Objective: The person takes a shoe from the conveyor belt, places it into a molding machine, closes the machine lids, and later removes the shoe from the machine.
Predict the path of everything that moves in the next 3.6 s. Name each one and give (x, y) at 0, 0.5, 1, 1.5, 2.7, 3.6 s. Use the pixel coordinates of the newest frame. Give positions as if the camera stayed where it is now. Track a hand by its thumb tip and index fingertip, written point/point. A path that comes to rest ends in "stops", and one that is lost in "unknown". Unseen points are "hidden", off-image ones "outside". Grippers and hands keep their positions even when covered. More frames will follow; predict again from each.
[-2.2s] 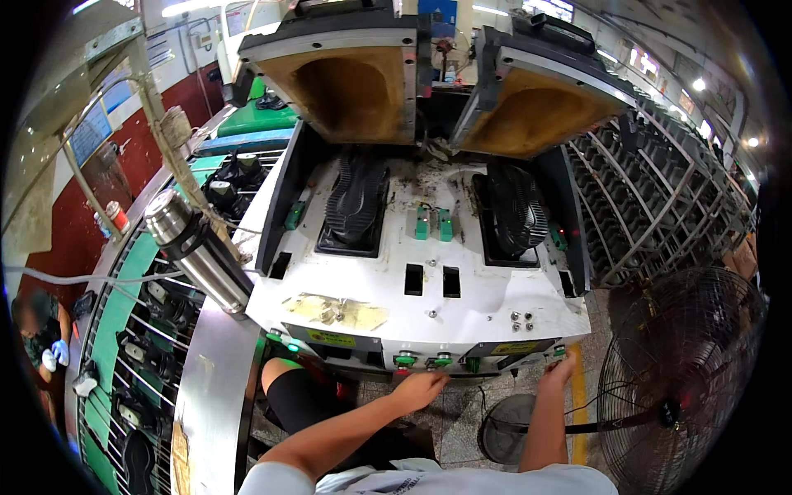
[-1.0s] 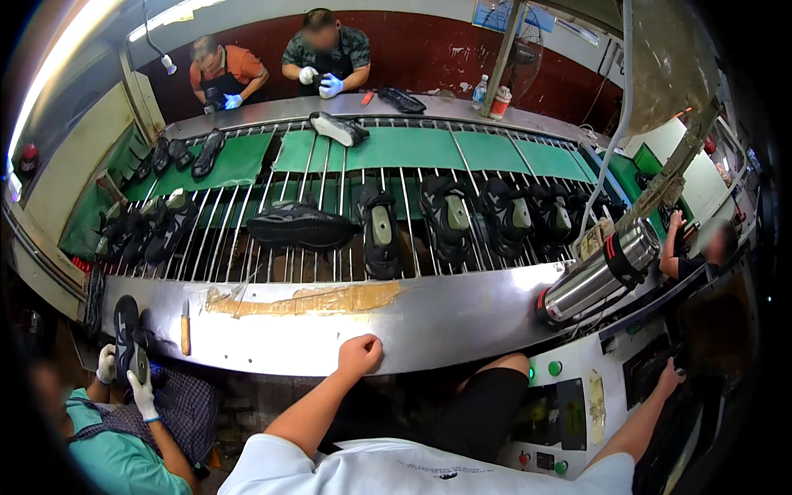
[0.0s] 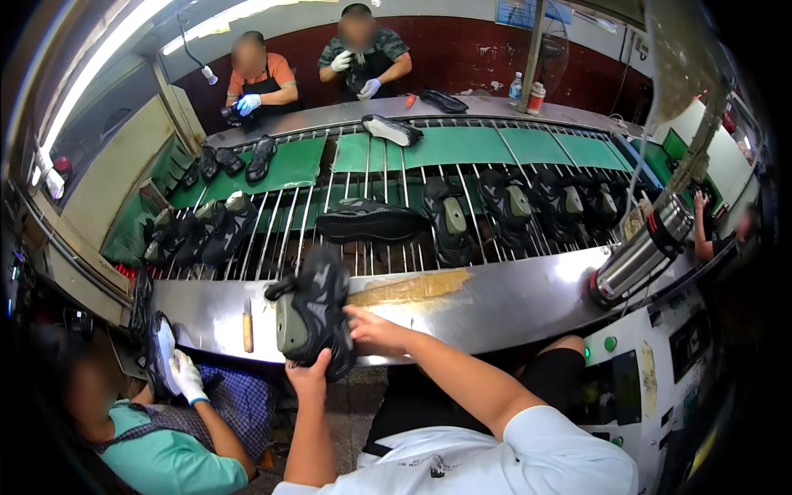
black sneaker on green last: (314, 309) (325, 314) (320, 301) (302, 301) (394, 211) (406, 213)
black sneaker on green last: (372, 222) (373, 222) (373, 220) (435, 253) (615, 410) (696, 345)
left hand: (328, 351)/(306, 335) (335, 367)/(299, 351) (328, 351)/(293, 331) (278, 336)/(278, 323) (381, 234)/(365, 227) (430, 307)/(431, 306)
right hand: (350, 334)/(346, 309) (365, 217)/(373, 239) (384, 217)/(376, 223) (466, 247)/(438, 242) (621, 427)/(618, 415) (705, 320)/(717, 334)

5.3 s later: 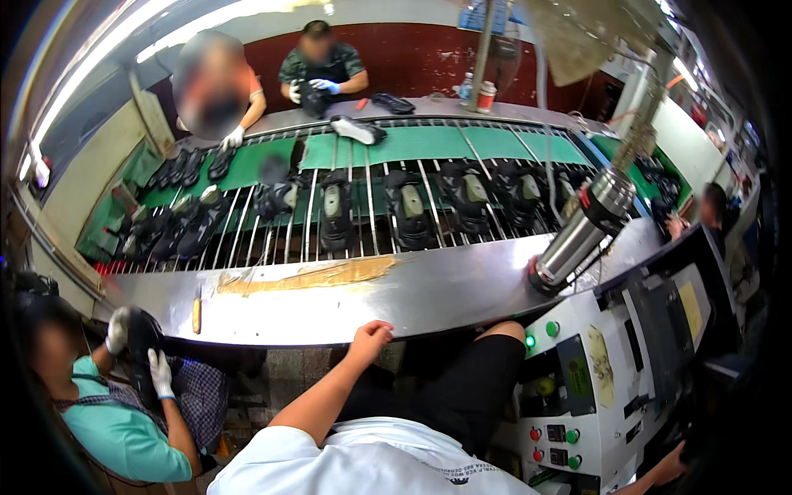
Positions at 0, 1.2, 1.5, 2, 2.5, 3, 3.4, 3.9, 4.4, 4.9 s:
black sneaker on green last: hidden (300, 263) (292, 249) (291, 233) (288, 217) (331, 219) stops
black sneaker on green last: (280, 198) (280, 198) (280, 198) (285, 186) (231, 227) (251, 283) (540, 377) (675, 465) (676, 435) (685, 435)
left hand: (387, 329)/(392, 330) (301, 296)/(287, 275) (260, 215)/(257, 216) (274, 195)/(270, 189) (207, 261)/(220, 252) (217, 328)/(258, 306) (389, 304)/(392, 288) (416, 291)/(419, 282) (390, 296)/(391, 282) (520, 409)/(521, 410)

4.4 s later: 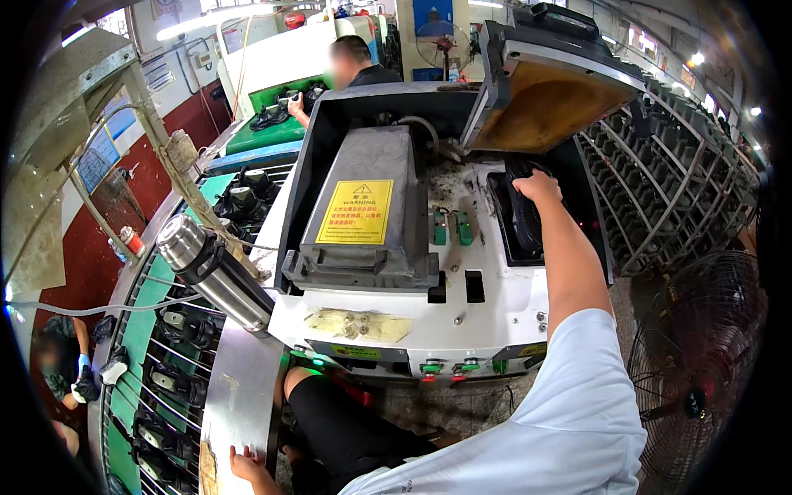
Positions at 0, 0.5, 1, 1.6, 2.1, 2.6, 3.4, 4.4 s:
black sneaker on green last: hidden hidden hidden (359, 217) (359, 217) (359, 217) (372, 195) outside
left hand: (239, 455)/(229, 445) (380, 400)/(384, 397) (414, 403)/(415, 402) (404, 404)/(403, 400) (467, 399)/(468, 396) (291, 416)/(295, 414) outside outside
right hand: (521, 188)/(537, 173) (561, 274)/(568, 258) (538, 199)/(567, 175) (515, 199)/(536, 178) (605, 349)/(602, 351) (448, 425)/(451, 424) (358, 197)/(393, 167) outside

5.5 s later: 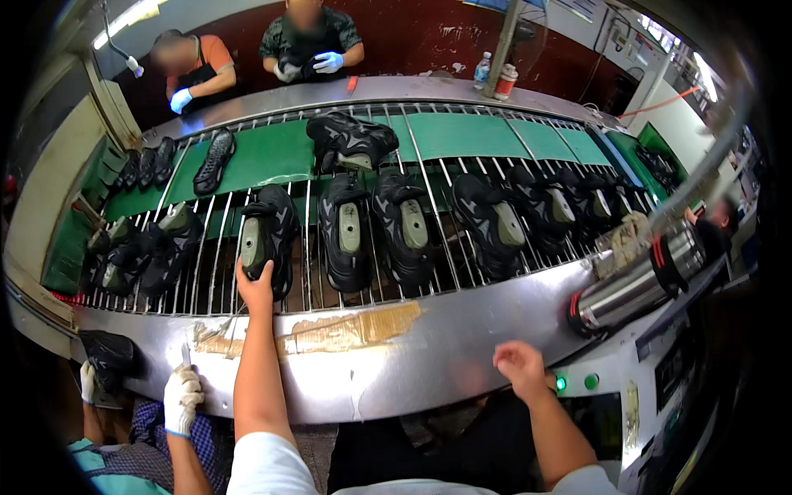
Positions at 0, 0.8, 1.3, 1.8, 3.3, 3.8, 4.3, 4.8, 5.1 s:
black sneaker on green last: (269, 240) (273, 248) (271, 252) (289, 234) stops
black sneaker on green last: (351, 140) (351, 144) (354, 143) (446, 111) (677, 369) (695, 371) (695, 371) (695, 371) hidden
left hand: (269, 263)/(243, 256) (275, 347)/(265, 338) (270, 362)/(260, 348) (268, 338)/(265, 326) (315, 369)/(298, 359) (361, 357)/(351, 341) (575, 368)/(566, 365) (529, 340)/(531, 347) (441, 332)/(444, 338)
right hand: (499, 363)/(497, 352) (363, 130)/(363, 128) (350, 126)/(357, 120) (489, 125)/(501, 96) (690, 347)/(698, 356) (656, 414)/(669, 397) unknown

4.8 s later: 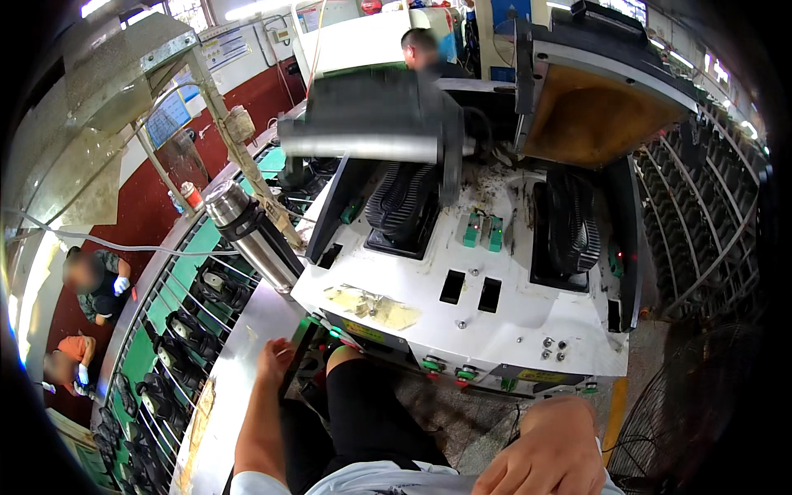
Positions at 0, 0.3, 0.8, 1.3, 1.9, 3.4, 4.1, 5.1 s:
black sneaker on green last: (572, 223) (572, 223) (585, 223) (582, 249) (177, 446) (208, 463) stops
black sneaker on green last: hidden hidden outside outside outside (164, 424) (162, 419) (173, 415)
left hand: (269, 341)/(283, 340) (231, 383)/(239, 384) (239, 417)/(244, 416) (295, 409)/(294, 401) (187, 489)/(192, 462) (145, 420)/(155, 431) (160, 413)/(147, 416) (196, 437)/(214, 419)
right hand: outside (511, 285)/(523, 249) (587, 196)/(611, 184) (577, 272)/(614, 250) (239, 450)/(213, 421) (258, 448)/(257, 444) (246, 445)/(250, 443) (202, 396)/(198, 395)

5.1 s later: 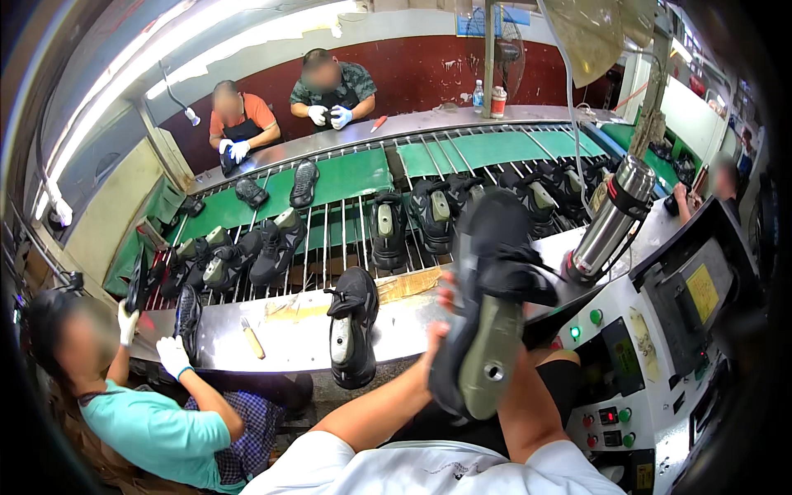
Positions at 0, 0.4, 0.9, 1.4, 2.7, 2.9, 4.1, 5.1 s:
black sneaker on green last: (389, 229) (389, 229) (389, 229) (389, 229) (398, 220) (408, 226) (555, 253) (555, 253)
black sneaker on green last: (353, 325) (350, 327) (314, 317) (329, 244) (351, 228) stops
black sneaker on green last: (486, 303) (542, 403) (487, 393) (483, 392) (493, 388) (557, 396) (714, 407) hidden
left hand: (445, 328)/(483, 327) (350, 348)/(323, 313) (292, 337)/(295, 315) (324, 244)/(320, 231) (386, 228)/(370, 208) (388, 231)/(372, 224) (415, 299)/(409, 290) (591, 414)/(587, 416)
right hand: (508, 302)/(475, 287) (556, 402)/(538, 382) (513, 394)/(500, 373) (509, 397)/(499, 375) (521, 400)/(514, 374) (568, 423)/(580, 388) unknown

